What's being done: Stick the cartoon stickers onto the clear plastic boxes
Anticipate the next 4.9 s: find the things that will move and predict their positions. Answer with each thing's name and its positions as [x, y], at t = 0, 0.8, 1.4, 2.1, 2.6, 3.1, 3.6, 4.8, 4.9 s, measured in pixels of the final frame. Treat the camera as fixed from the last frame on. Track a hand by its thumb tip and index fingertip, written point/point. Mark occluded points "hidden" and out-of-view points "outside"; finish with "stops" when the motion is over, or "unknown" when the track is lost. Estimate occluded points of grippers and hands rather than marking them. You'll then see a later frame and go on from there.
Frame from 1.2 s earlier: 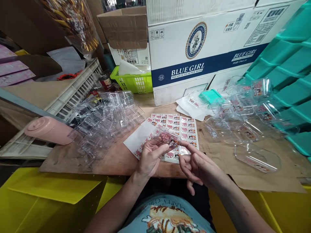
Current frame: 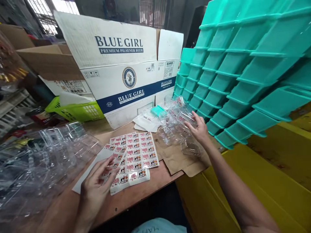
clear plastic box: [190, 121] [205, 144] stops
clear plastic box: hidden hidden hidden hidden [79, 151] [78, 152] [104, 149] [121, 163] [122, 167]
partly used cartoon sticker sheet: [100, 168] [124, 183] [128, 182] [123, 181] [109, 180] stops
cartoon sticker: hidden hidden [120, 150] [126, 138] [112, 118] [88, 114] [101, 106] [128, 160] [126, 164]
left hand: [121, 167]/[115, 155] [111, 161]/[112, 159] [119, 156]/[120, 152] [125, 157]/[125, 141] [95, 154]/[92, 140] [89, 165]/[92, 150] [106, 153]/[111, 152] [127, 167]/[125, 158] [127, 168]/[127, 160]
right hand: [186, 120]/[192, 109] [128, 157]/[127, 144] [118, 153]/[118, 155] [129, 145]/[126, 135] [114, 138]/[115, 124] [93, 142]/[93, 119] [104, 150]/[107, 118] [148, 180]/[137, 159] [145, 181]/[135, 162]

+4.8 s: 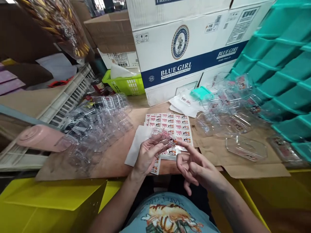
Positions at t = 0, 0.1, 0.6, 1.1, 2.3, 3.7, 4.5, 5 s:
clear plastic box: [160, 140] [161, 143] [160, 143] [158, 141] [191, 171] hidden hidden hidden
cartoon sticker: [168, 139] [165, 142] [163, 143] [161, 142] [192, 177] hidden hidden hidden
bunch of stickered clear boxes: [232, 131] [232, 131] [232, 131] [232, 131] [232, 131] [218, 133] outside [299, 232]
left hand: [165, 145]/[164, 136] [165, 146]/[166, 139] [164, 147]/[166, 139] [164, 148]/[165, 140] [197, 180]/[200, 170] [211, 137]/[225, 133] outside outside
right hand: [190, 165]/[177, 141] [186, 165]/[174, 143] [180, 163]/[170, 145] [178, 162]/[170, 143] [192, 187]/[207, 167] [235, 160]/[240, 138] unknown

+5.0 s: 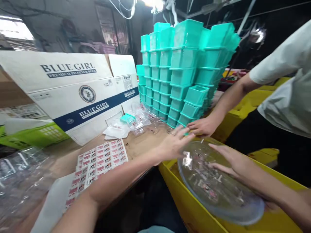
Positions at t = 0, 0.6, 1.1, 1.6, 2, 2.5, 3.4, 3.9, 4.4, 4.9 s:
bunch of stickered clear boxes: [148, 122] [147, 120] [151, 128] [218, 165] [218, 162] [218, 162] [218, 162] [218, 162] [218, 162] hidden
bunch of stickered clear boxes: [139, 116] [139, 116] [139, 116] [139, 116] [139, 116] [145, 115] [143, 121] [145, 118] [143, 120] [182, 123]
left hand: [183, 153]/[190, 133] [143, 133]/[145, 115] [147, 139]/[151, 127] [205, 174]/[217, 157] [161, 128]/[161, 115] [142, 125]/[147, 113] [142, 136]/[145, 123] [147, 133]/[147, 121] [150, 131]/[147, 122] [186, 155]/[184, 136]
right hand: [209, 162]/[205, 145] [149, 126]/[154, 110] [154, 128]/[158, 118] [217, 156]/[222, 141] [176, 130]/[173, 124] [145, 113]/[150, 105] [146, 115]/[153, 108] [147, 110]/[151, 107] [149, 110]/[149, 106] [193, 113]/[193, 104]

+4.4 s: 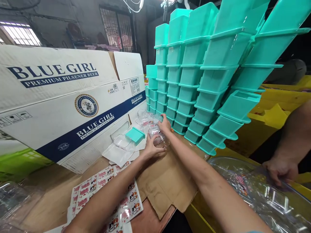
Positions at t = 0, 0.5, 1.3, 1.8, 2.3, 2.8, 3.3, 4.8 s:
bunch of stickered clear boxes: [156, 134] [235, 158] outside stops
stickered clear plastic box: hidden [153, 126] [149, 122] [166, 118] hidden hidden hidden hidden
stickered clear plastic box: hidden [180, 141] [168, 128] [197, 130] outside hidden hidden hidden
stickered clear plastic box: hidden hidden hidden hidden [141, 119] [141, 119] [143, 120] [280, 168]
stickered clear plastic box: hidden hidden hidden hidden [152, 127] [152, 127] [150, 122] outside
left hand: [166, 151]/[161, 137] [247, 218]/[238, 180] [156, 129]/[152, 116] [165, 128]/[167, 112] outside [142, 123]/[146, 116] [150, 123]/[150, 120] [274, 186]/[283, 180]
right hand: [161, 121]/[162, 115] [247, 139]/[245, 123] [167, 130]/[166, 126] [195, 143]/[196, 124] [306, 206]/[299, 170] [151, 128]/[149, 120] [148, 117]/[149, 113] outside

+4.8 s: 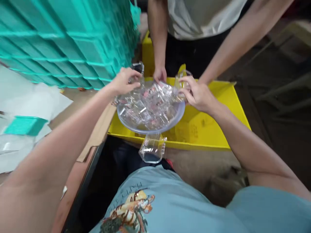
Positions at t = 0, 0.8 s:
stickered clear plastic box: [136, 72] [144, 80]
stickered clear plastic box: [183, 82] [184, 90]
left hand: [141, 88]/[143, 80] [148, 85]/[147, 75]
right hand: [183, 94]/[180, 83] [188, 99]/[182, 92]

